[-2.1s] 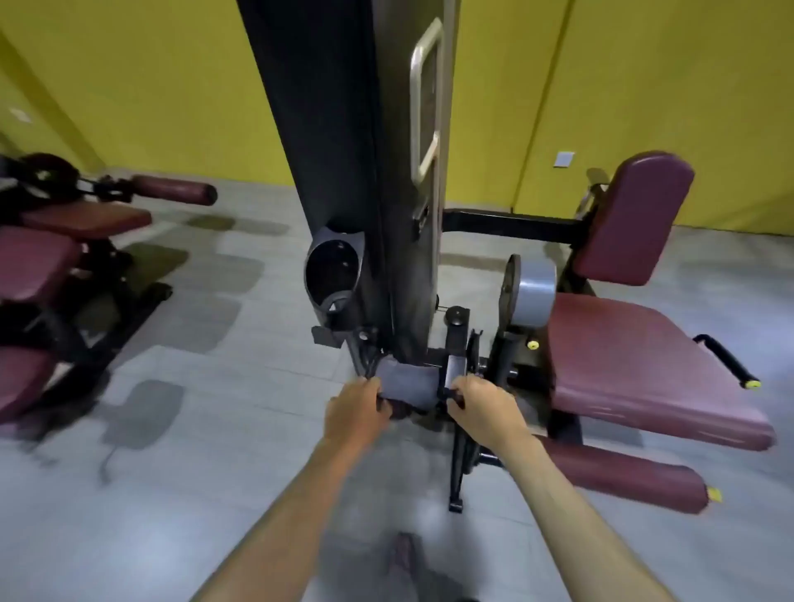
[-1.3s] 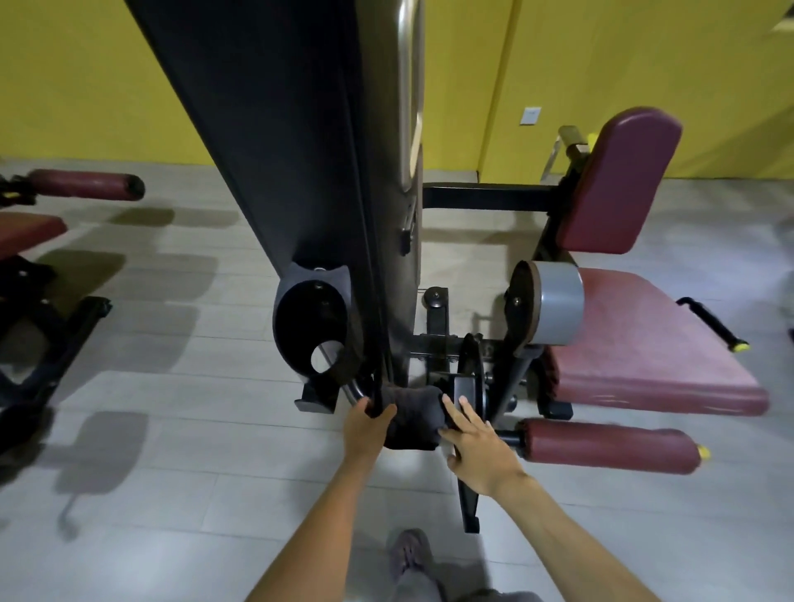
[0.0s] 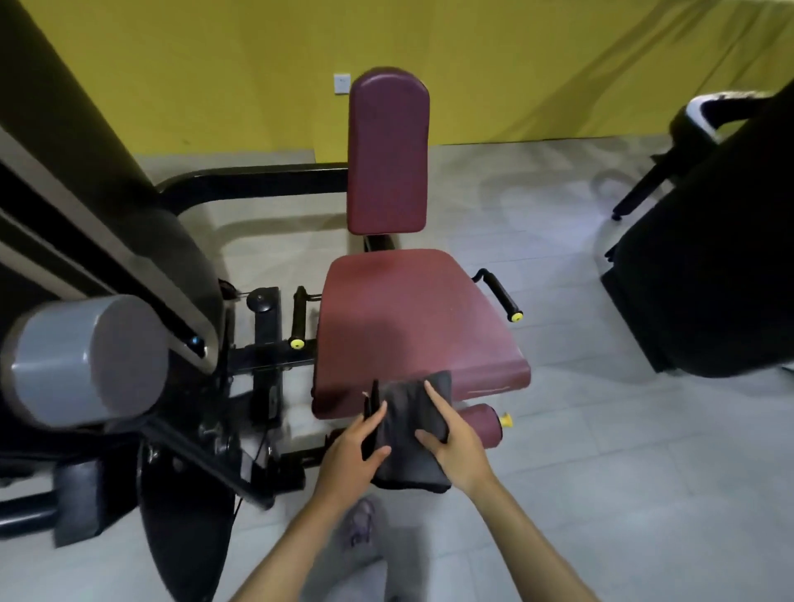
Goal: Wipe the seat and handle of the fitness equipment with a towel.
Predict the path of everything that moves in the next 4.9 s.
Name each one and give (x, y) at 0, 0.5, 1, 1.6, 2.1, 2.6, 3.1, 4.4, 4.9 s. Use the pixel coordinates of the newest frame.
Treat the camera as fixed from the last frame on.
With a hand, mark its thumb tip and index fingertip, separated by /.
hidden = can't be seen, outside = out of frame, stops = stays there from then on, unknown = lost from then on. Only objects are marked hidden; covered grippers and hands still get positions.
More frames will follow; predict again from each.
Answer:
dark gray folded towel: (411, 432) (455, 372) (467, 364) (443, 361) (493, 356) (347, 379) (382, 367) (345, 313) (348, 274)
left hand: (388, 449)/(386, 400) (447, 397)/(441, 367) (379, 385)/(380, 373) (334, 373)/(327, 363) (326, 372)/(326, 368) (293, 363)/(295, 357) (287, 355)/(289, 351) (307, 293)/(298, 282) (309, 295)/(297, 282)
right hand: (418, 435)/(426, 384) (471, 373)/(478, 358) (458, 369)/(459, 344) (407, 360)/(405, 349) (490, 350)/(489, 325) (322, 393)/(320, 371) (364, 369)/(365, 353) (328, 321)/(325, 307) (332, 270)/(333, 259)

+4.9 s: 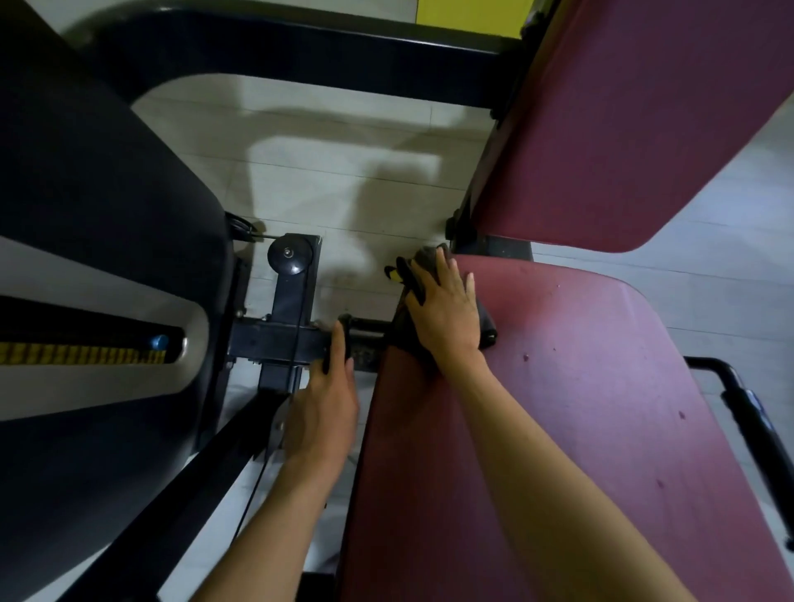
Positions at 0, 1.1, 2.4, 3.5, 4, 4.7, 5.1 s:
dark gray folded towel: (440, 308) (493, 291) (549, 319) (605, 328) (694, 545) (648, 353) (666, 386)
left hand: (353, 363)/(335, 322) (362, 364)/(344, 323) (463, 428)/(446, 391) (548, 453)/(541, 405) (550, 440)/(531, 399) (589, 473)/(578, 425) (584, 476)/(578, 425)
right hand: (410, 292)/(417, 263) (468, 275)/(476, 250) (528, 308)/(531, 276) (588, 295)/(591, 276) (663, 515)/(654, 468) (634, 331)/(632, 303) (654, 369)/(655, 335)

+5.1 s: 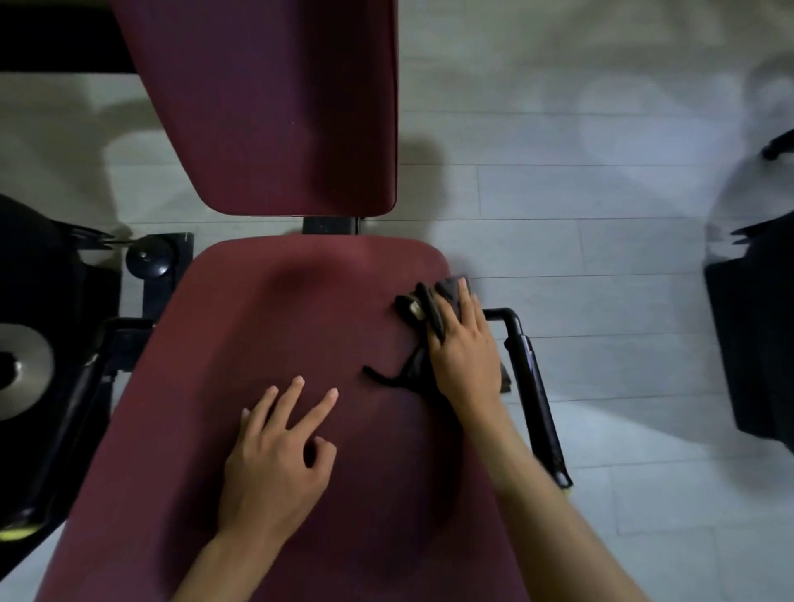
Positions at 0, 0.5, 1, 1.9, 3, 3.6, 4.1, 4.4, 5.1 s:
dark gray folded towel: (447, 344) (465, 440) (481, 551) outside outside outside outside (102, 552) (153, 393)
left hand: (319, 449)/(332, 397) (325, 443)/(332, 395) (301, 457)/(307, 408) outside outside outside outside outside outside/(9, 384)
right hand: (433, 329)/(437, 294) (444, 415)/(459, 373) (453, 526)/(457, 469) outside outside outside outside (18, 595)/(42, 558) (79, 414)/(116, 404)

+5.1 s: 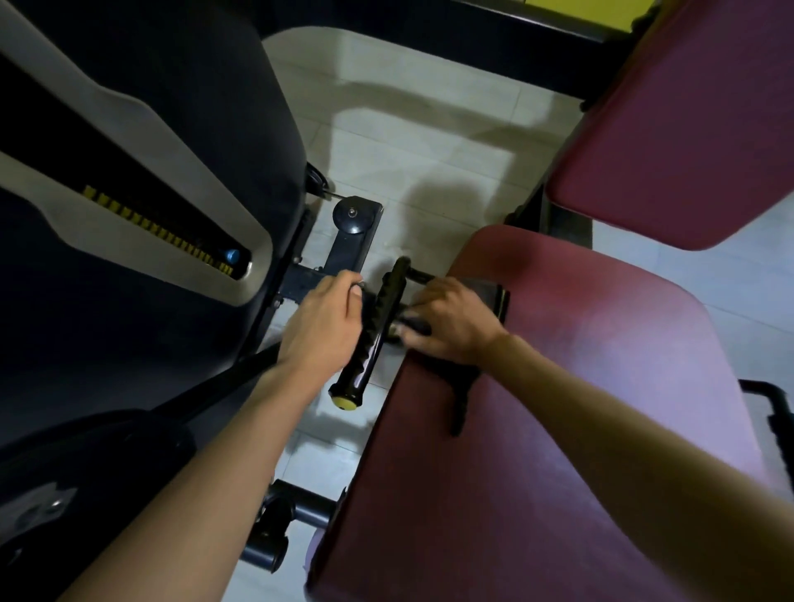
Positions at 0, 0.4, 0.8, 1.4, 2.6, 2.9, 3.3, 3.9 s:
dark gray folded towel: (454, 331) (468, 306) (476, 259) (537, 248) (692, 335) (718, 389) (752, 496) (742, 455)
left hand: (353, 287)/(359, 279) (412, 266)/(409, 249) (411, 266)/(408, 232) (409, 266)/(406, 234) (611, 360)/(605, 329) (608, 366)/(603, 330) (618, 372)/(606, 333) (626, 370)/(601, 335)
right hand: (395, 325)/(409, 328) (420, 296)/(428, 293) (435, 233)/(456, 251) (501, 207)/(515, 229) (711, 301)/(706, 327) (725, 366)/(734, 374) (769, 455)/(766, 476) (757, 429)/(765, 447)

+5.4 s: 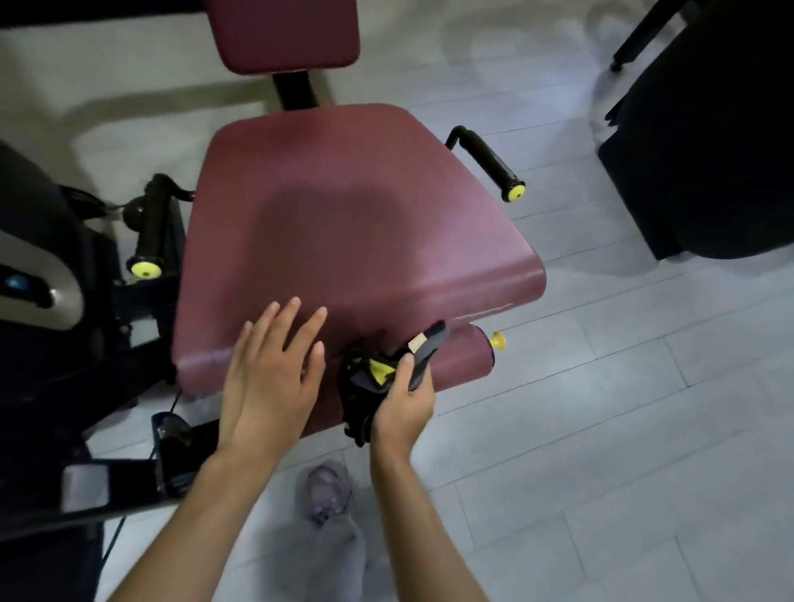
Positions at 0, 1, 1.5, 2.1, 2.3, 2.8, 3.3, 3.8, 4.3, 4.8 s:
dark gray folded towel: (381, 379) (334, 441) (311, 416) (379, 392) (323, 406) (407, 382) (370, 406) (469, 360) (448, 370) (344, 411)
left hand: (314, 347)/(313, 312) (228, 487)/(223, 471) (203, 444)/(212, 450) (196, 448)/(211, 458) (198, 445)/(211, 454) (209, 446)/(213, 457) (215, 454)/(223, 459) (212, 455)/(220, 454) (213, 455)/(222, 458) (209, 446)/(224, 455)
right hand: (411, 356)/(405, 347) (325, 437)/(322, 408) (277, 411)/(281, 388) (360, 371)/(371, 364) (279, 396)/(293, 390) (387, 365)/(394, 352) (338, 395)/(343, 380) (462, 337)/(467, 330) (437, 351)/(438, 339) (305, 398)/(317, 388)

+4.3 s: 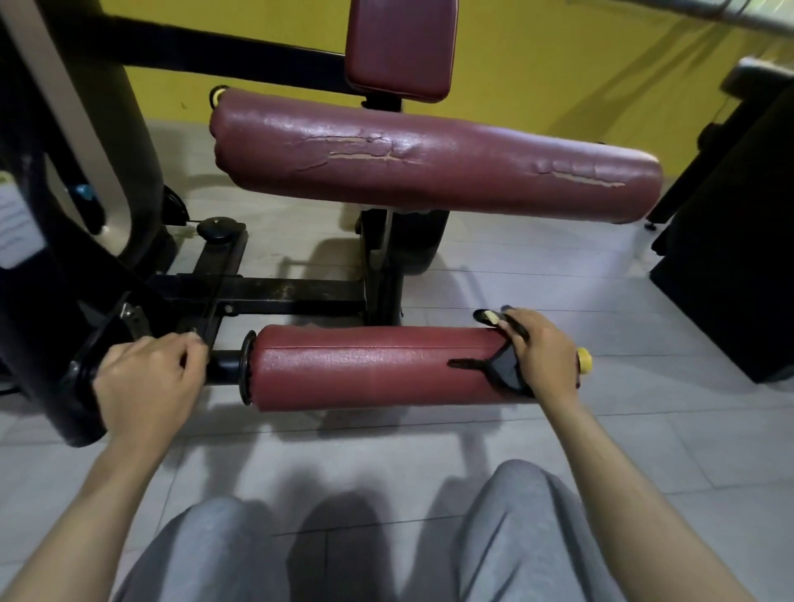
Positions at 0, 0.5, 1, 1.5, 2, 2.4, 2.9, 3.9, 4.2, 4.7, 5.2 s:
dark gray folded towel: (519, 360) (372, 361) (400, 356) (408, 359) (353, 368) (381, 361) (291, 358) (451, 361) (487, 362) (509, 363) (522, 362)
left hand: (182, 336)/(186, 367) (182, 330)/(191, 363) (193, 328)/(194, 363) (211, 327)/(198, 358) (223, 315)/(223, 348) (191, 312)/(191, 356) (190, 303)/(194, 327) (257, 339)/(265, 328) (259, 331)/(261, 329) (258, 338)/(256, 337) (246, 339)/(242, 347)
right hand: (506, 324)/(508, 313) (330, 314)/(345, 320) (375, 314)/(390, 316) (387, 314)/(401, 327) (314, 327)/(325, 318) (382, 343)/(376, 314) (240, 337)/(247, 320) (419, 322)/(423, 315) (467, 331)/(469, 318) (484, 320)/(486, 320) (490, 325)/(489, 321)

